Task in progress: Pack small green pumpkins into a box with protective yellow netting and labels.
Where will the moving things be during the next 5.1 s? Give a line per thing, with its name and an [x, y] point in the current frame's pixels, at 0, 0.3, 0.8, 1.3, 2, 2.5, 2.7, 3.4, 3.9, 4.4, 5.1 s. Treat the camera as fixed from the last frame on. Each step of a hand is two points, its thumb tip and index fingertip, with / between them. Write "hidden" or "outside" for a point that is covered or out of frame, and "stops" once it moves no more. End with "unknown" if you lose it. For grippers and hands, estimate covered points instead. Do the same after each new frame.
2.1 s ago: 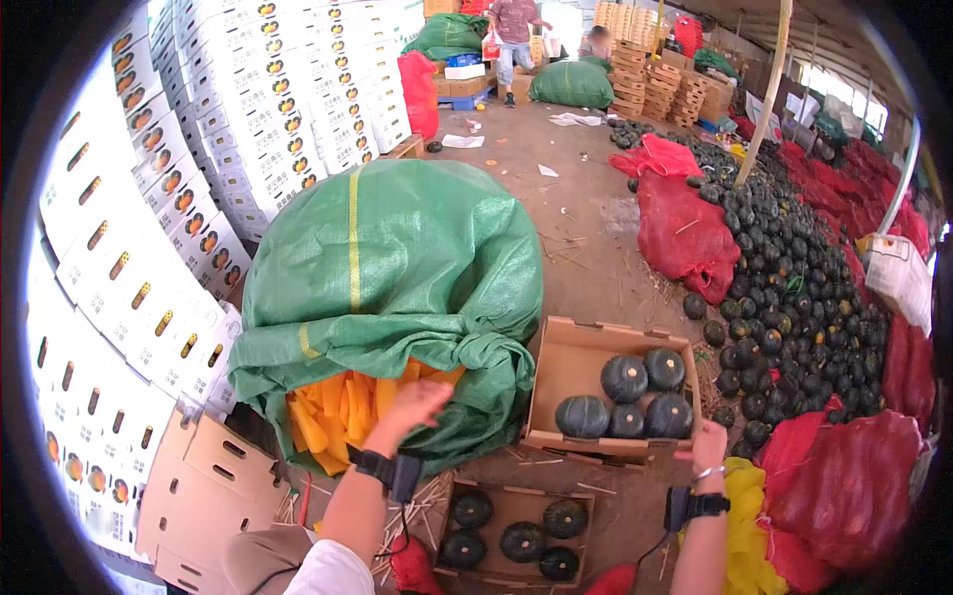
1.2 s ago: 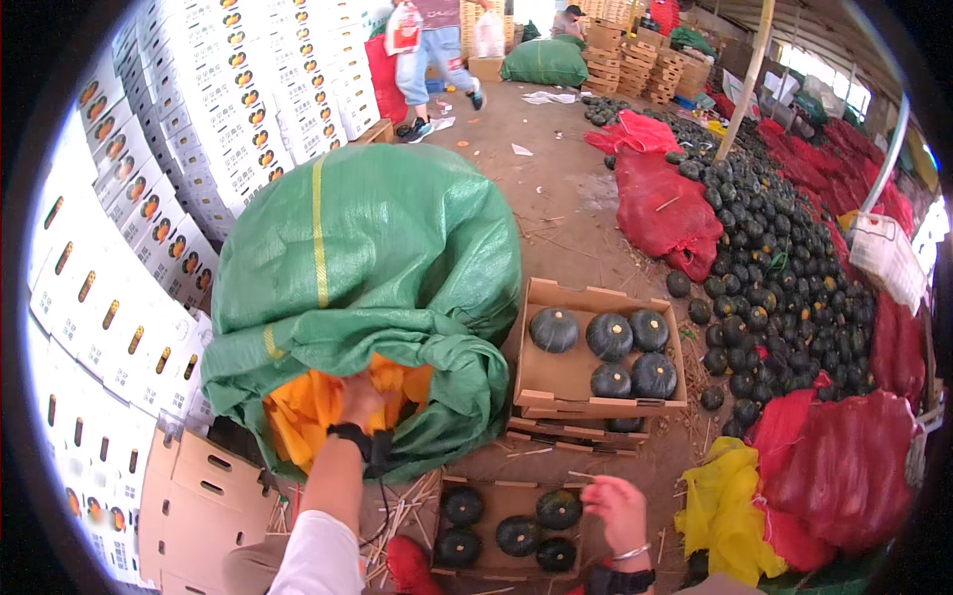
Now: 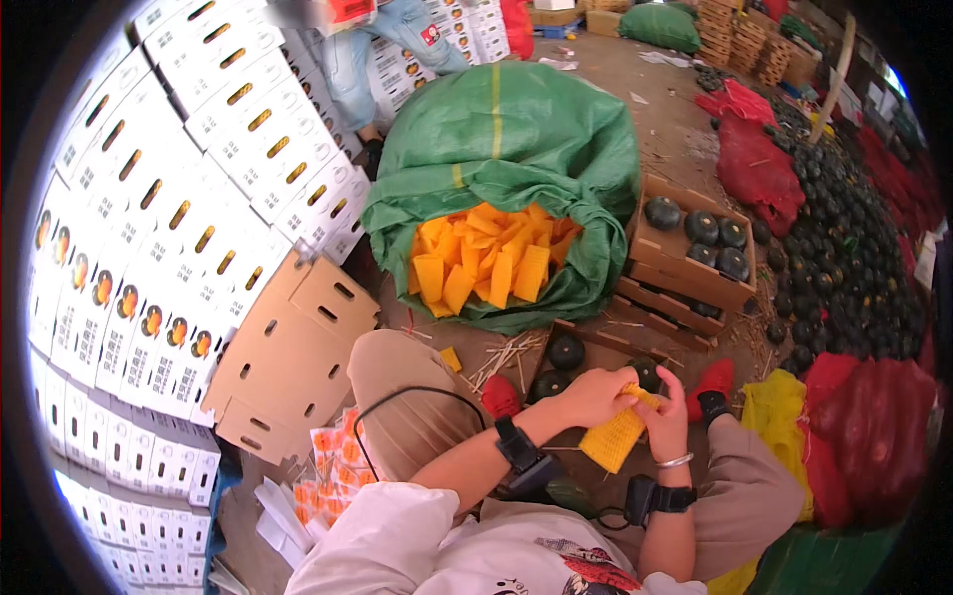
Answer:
large green woven sack: [503, 190] [503, 190] [503, 190] [503, 190] [503, 190] [503, 190] [503, 190] [503, 190] [503, 190] [555, 179] [509, 170]
yellow foam net sleeve: [618, 430] [664, 408] [632, 398] [743, 355] [814, 387] [807, 418] [687, 319] hidden hidden [444, 182] [441, 149]
yellow foam net sleeve: [450, 358] [450, 358] [450, 358] [450, 358] [450, 358] [450, 358] [450, 358] [438, 372] [488, 340] stops
left hand: [633, 401]/[635, 384] [633, 422]/[623, 411] [648, 392]/[640, 389] [737, 387]/[729, 365] [802, 425]/[809, 409] [815, 422]/[800, 402] [696, 280]/[676, 272] [448, 371]/[441, 362] [456, 201]/[451, 148] [434, 159]/[435, 154] [446, 152]/[433, 117]
right hand: [636, 402]/[652, 368] [684, 393]/[675, 383] [634, 400]/[643, 403] [645, 378]/[644, 370] [628, 395]/[625, 393] [636, 402]/[631, 399] [642, 402]/[637, 397] [604, 432]/[607, 432] [580, 324]/[604, 308] [582, 283]/[601, 280] [570, 215]/[596, 191]

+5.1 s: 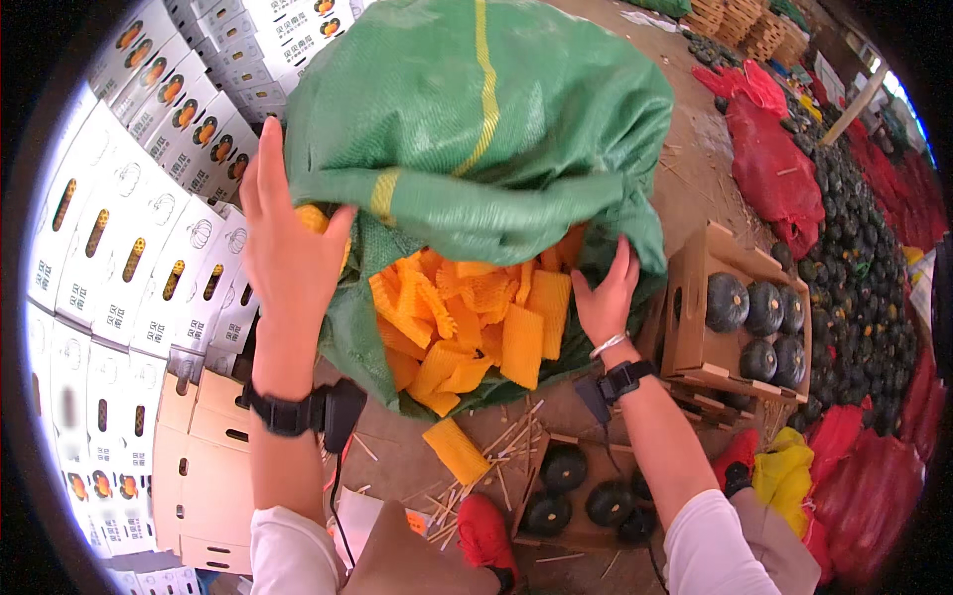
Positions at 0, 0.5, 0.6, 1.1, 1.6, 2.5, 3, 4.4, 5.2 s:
large green woven sack: [474, 186] [479, 203] [483, 205] [490, 266] stops
yellow foam net sleeve: [317, 235] [291, 182] [337, 184] outside [519, 486] stops
yellow foam net sleeve: [548, 311] [548, 311] [548, 311] [615, 418] outside [589, 573] [596, 542] [607, 491] [621, 512]
yellow foam net sleeve: [521, 345] [521, 345] [521, 345] [521, 345] [521, 345] [521, 345] [521, 345] [521, 345] [621, 594]
small green pumpkin: hidden hidden hidden hidden [614, 505] [614, 505] [604, 524] [599, 495] [618, 510]
left hand: [348, 196]/[307, 126] [362, 97]/[395, 101] [360, 108]/[363, 95] outside [568, 569]/[581, 517] [563, 557]/[565, 540] [584, 539]/[576, 506] [588, 510]/[593, 472] outside/[589, 589]
right hand: [576, 270]/[622, 235] [629, 240]/[626, 246] [594, 267]/[606, 262] [625, 395]/[628, 369] [622, 592]/[621, 579] [601, 545]/[601, 538] [630, 512]/[624, 486] [609, 482]/[616, 459] [632, 575]/[626, 563]

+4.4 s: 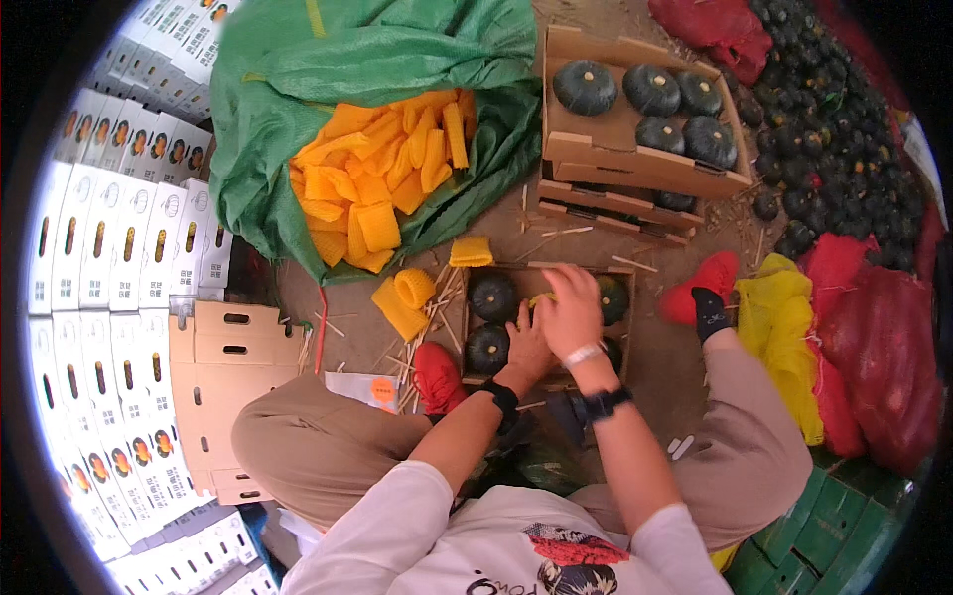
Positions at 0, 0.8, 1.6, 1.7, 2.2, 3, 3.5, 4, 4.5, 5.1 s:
yellow foam net sleeve: [414, 287] [414, 287] [414, 287] [414, 287] [414, 287] [414, 287] [413, 288] [519, 454] [451, 374] [459, 409]
yellow foam net sleeve: [539, 303] [561, 327] [561, 327] [561, 327] [553, 320] [545, 312] [557, 316] stops
yellow foam net sleeve: [471, 253] [557, 408] [452, 305] [456, 310] [520, 335] [512, 289] stops
small green pumpkin: [542, 315] [559, 326] [559, 326] [559, 326] [554, 321] [549, 315] [557, 317] stops
small green pumpkin: [493, 297] [493, 297] [478, 313] [484, 327] [514, 376] [503, 288] stops
small green pumpkin: [487, 350] [487, 350] [487, 350] [487, 350] [487, 350] [487, 350] [487, 350] [487, 350] [487, 350] [507, 388]
left hand: [560, 350]/[552, 305] [526, 437]/[524, 413] [474, 335]/[456, 305] [489, 347]/[465, 307] [513, 399]/[513, 341] [520, 312]/[525, 270] [426, 295]/[413, 266] [522, 431]/[500, 410] [454, 374]/[448, 356] [501, 401]/[488, 345]
right hand: [546, 298]/[547, 271] [567, 393]/[560, 378] [474, 316]/[488, 281] [474, 320]/[488, 291] [563, 324]/[562, 328] [536, 337]/[542, 301] [525, 346]/[533, 316] [529, 422]/[535, 383] [515, 365]/[514, 330] [529, 349]/[521, 339]

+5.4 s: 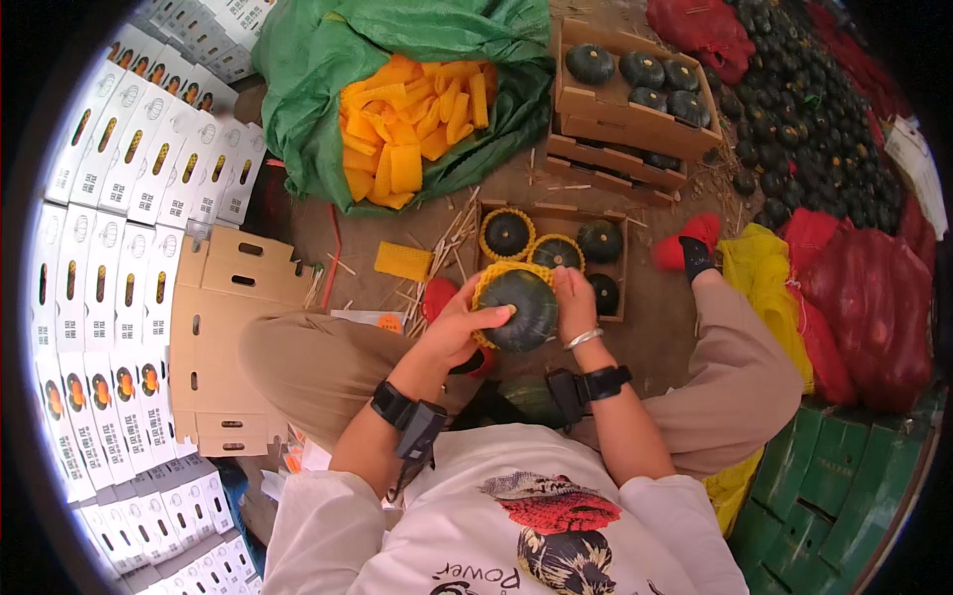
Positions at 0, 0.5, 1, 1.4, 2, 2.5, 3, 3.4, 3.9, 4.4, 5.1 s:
yellow foam net sleeve: [506, 280] [530, 319] [515, 283] [513, 286] [496, 273] stops
yellow foam net sleeve: [402, 262] [402, 262] [402, 262] [402, 262] [417, 272] [489, 381] [530, 316] [496, 271] [541, 283] [575, 314] [603, 295]
small green pumpkin: [518, 309] [518, 323] [507, 286] [506, 286] [497, 274] stops
small green pumpkin: [603, 295] [603, 295] [603, 295] [603, 295] [603, 295] [603, 295] [603, 295] [582, 292] [553, 318] [563, 317] [590, 291]
left hand: [509, 311]/[506, 273] [525, 351]/[523, 283] [506, 312]/[511, 264] [509, 298]/[508, 261] [413, 253]/[405, 228] [514, 331]/[503, 314] [525, 322]/[528, 310] [508, 297]/[505, 273] [546, 317]/[557, 287] [568, 337]/[562, 272] [593, 315]/[604, 279]
right hand: [555, 274]/[542, 277] [536, 285]/[509, 284] [514, 255]/[496, 227] [520, 270]/[503, 246] [488, 295]/[497, 259] [518, 346]/[525, 312] [541, 312]/[541, 302] [568, 301]/[588, 279] [569, 282]/[549, 283] [583, 287]/[559, 285] [605, 312]/[609, 311]

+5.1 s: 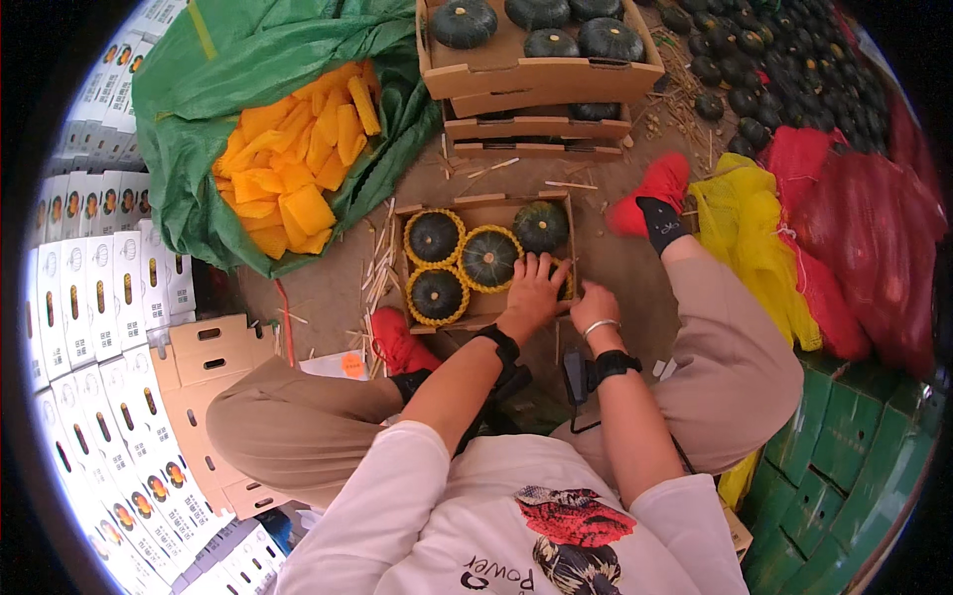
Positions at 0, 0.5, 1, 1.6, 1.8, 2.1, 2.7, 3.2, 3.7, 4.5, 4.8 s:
yellow foam net sleeve: [563, 281] [543, 286] [536, 285] [548, 281] stops
yellow foam net sleeve: [308, 210] [308, 210] [316, 208] [514, 345] [494, 309] [451, 291] [458, 280] [490, 309] [477, 313] [508, 279] [510, 242]
small green pumpkin: [541, 226] [541, 226] [541, 226] [541, 226] [541, 226] [550, 218] [486, 318] [483, 320] [483, 320] [517, 286] [529, 322]
left hand: [558, 303]/[562, 261] [74, 199]/[91, 197] [322, 215]/[292, 191] [485, 355]/[482, 335] [476, 327]/[472, 309] [441, 292]/[440, 279] [473, 336]/[465, 275] [471, 327]/[459, 276] [422, 280]/[473, 272] [461, 258]/[516, 235] [457, 277]/[514, 248]
right hand: [571, 296]/[578, 292] [542, 286]/[548, 253] [538, 283]/[542, 260] [522, 312]/[511, 309] [505, 311]/[506, 297] [542, 229]/[532, 206] [528, 258]/[512, 256] [537, 275]/[521, 271] [509, 291]/[503, 274] unknown

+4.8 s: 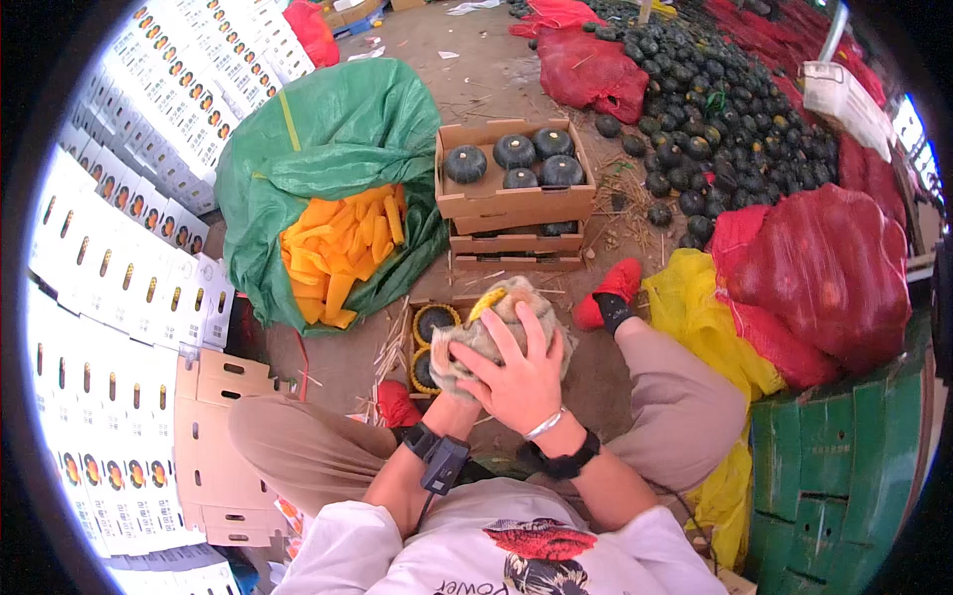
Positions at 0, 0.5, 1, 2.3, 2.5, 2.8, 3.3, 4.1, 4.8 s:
yellow foam net sleeve: [485, 305] [484, 381] [495, 358] [509, 399] [492, 339] [519, 307] [528, 320] [523, 321] [518, 320]
yellow foam net sleeve: hidden hidden hidden [336, 289] [336, 289] [336, 289] [336, 289] [360, 300] [482, 401]
small green pumpkin: [494, 349] [504, 386] [493, 358] [500, 402] [482, 330] [510, 303] [520, 318] stops
grey-beige wiping cloth: [499, 339] [536, 326] [583, 323] [888, 251] [888, 251] hidden hidden hidden hidden
left hand: [449, 327]/[489, 311] [477, 364]/[500, 340] [439, 338]/[489, 323] [506, 430]/[511, 371] [502, 340]/[492, 312] [522, 305]/[499, 291] [538, 341]/[528, 309] [353, 299]/[345, 281] [470, 407]/[464, 391]
right hand: [479, 379]/[483, 347] [515, 336]/[516, 328] [599, 324]/[602, 308] [525, 363]/[495, 367] [530, 351]/[524, 348] [517, 389]/[516, 354] [512, 378]/[534, 361] [523, 348]/[531, 315] [501, 403]/[501, 389]

